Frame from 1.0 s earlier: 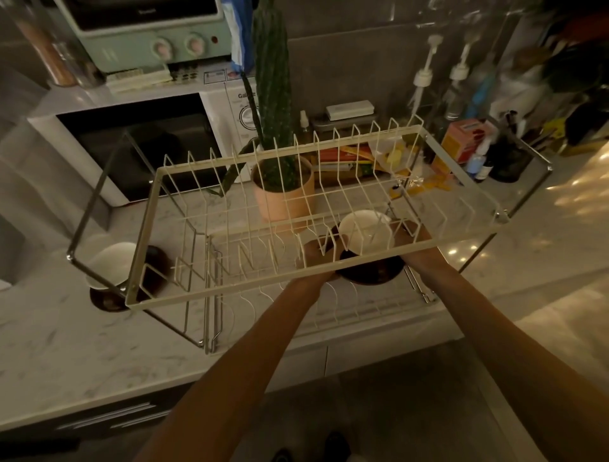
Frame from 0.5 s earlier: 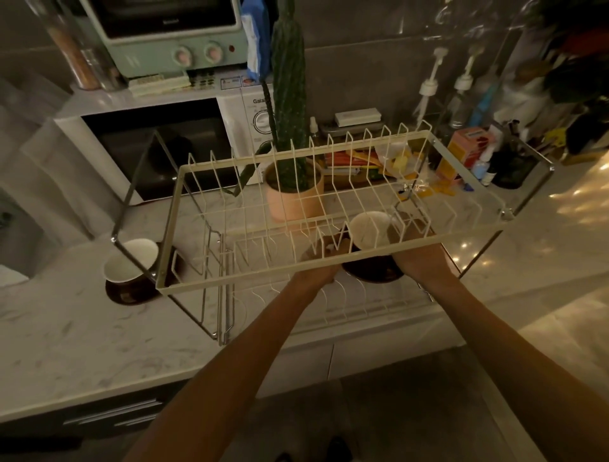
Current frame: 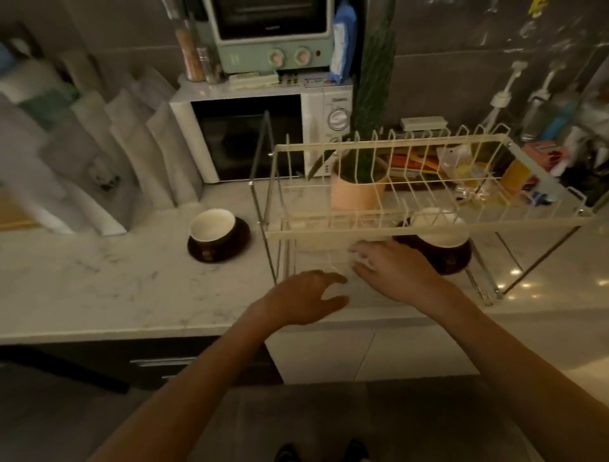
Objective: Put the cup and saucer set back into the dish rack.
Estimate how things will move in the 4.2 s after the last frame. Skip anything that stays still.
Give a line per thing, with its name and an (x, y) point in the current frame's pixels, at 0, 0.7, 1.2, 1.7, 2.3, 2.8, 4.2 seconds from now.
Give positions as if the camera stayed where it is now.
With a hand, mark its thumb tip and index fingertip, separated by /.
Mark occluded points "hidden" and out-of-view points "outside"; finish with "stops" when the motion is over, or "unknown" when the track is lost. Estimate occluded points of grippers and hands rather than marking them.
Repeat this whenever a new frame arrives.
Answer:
brown and white cup with saucer: (217, 234) (217, 234) (217, 234) (213, 234) (216, 236) (207, 250) (276, 354)
left hand: (349, 298)/(347, 276) (155, 297)/(152, 271) (165, 240)/(162, 245) (180, 222)/(183, 231) (190, 226)/(193, 225) (181, 244)/(183, 238) (251, 362)/(239, 336)
right hand: (350, 260)/(347, 245) (187, 273)/(202, 244) (219, 217)/(238, 211) (230, 211)/(246, 212) (232, 220)/(238, 217) (224, 234)/(230, 228) (302, 323)/(296, 306)

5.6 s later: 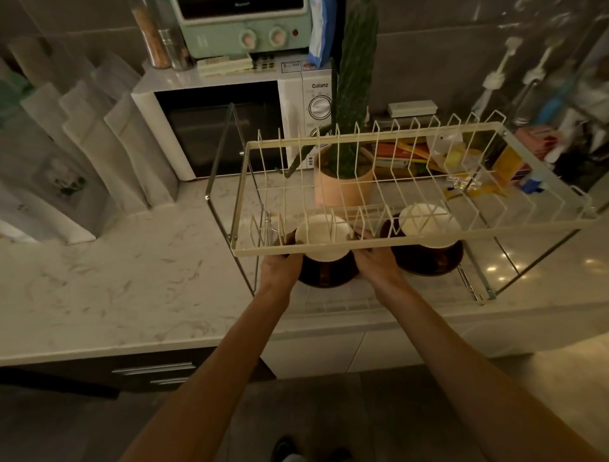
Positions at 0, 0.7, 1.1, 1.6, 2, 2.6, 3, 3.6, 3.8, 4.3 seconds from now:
brown and white cup with saucer: (425, 237) (425, 237) (425, 237) (425, 237) (416, 232) (417, 236) (416, 236) (410, 240) stops
left hand: (304, 237)/(307, 236) (295, 238)/(298, 236) (295, 238)/(297, 237) (311, 252)/(295, 231) (370, 267)/(365, 242) (407, 231)/(376, 228) (415, 238)/(397, 233) (408, 243)/(383, 236) (409, 244)/(393, 242) (404, 241)/(382, 241)
right hand: (345, 230)/(347, 224) (341, 230)/(340, 224) (342, 228)/(339, 221) (350, 232)/(346, 226) (413, 243)/(422, 225) (452, 229)/(456, 227) (449, 229)/(447, 229) (443, 232)/(439, 230) (443, 233)/(439, 231) (447, 233)/(444, 230)

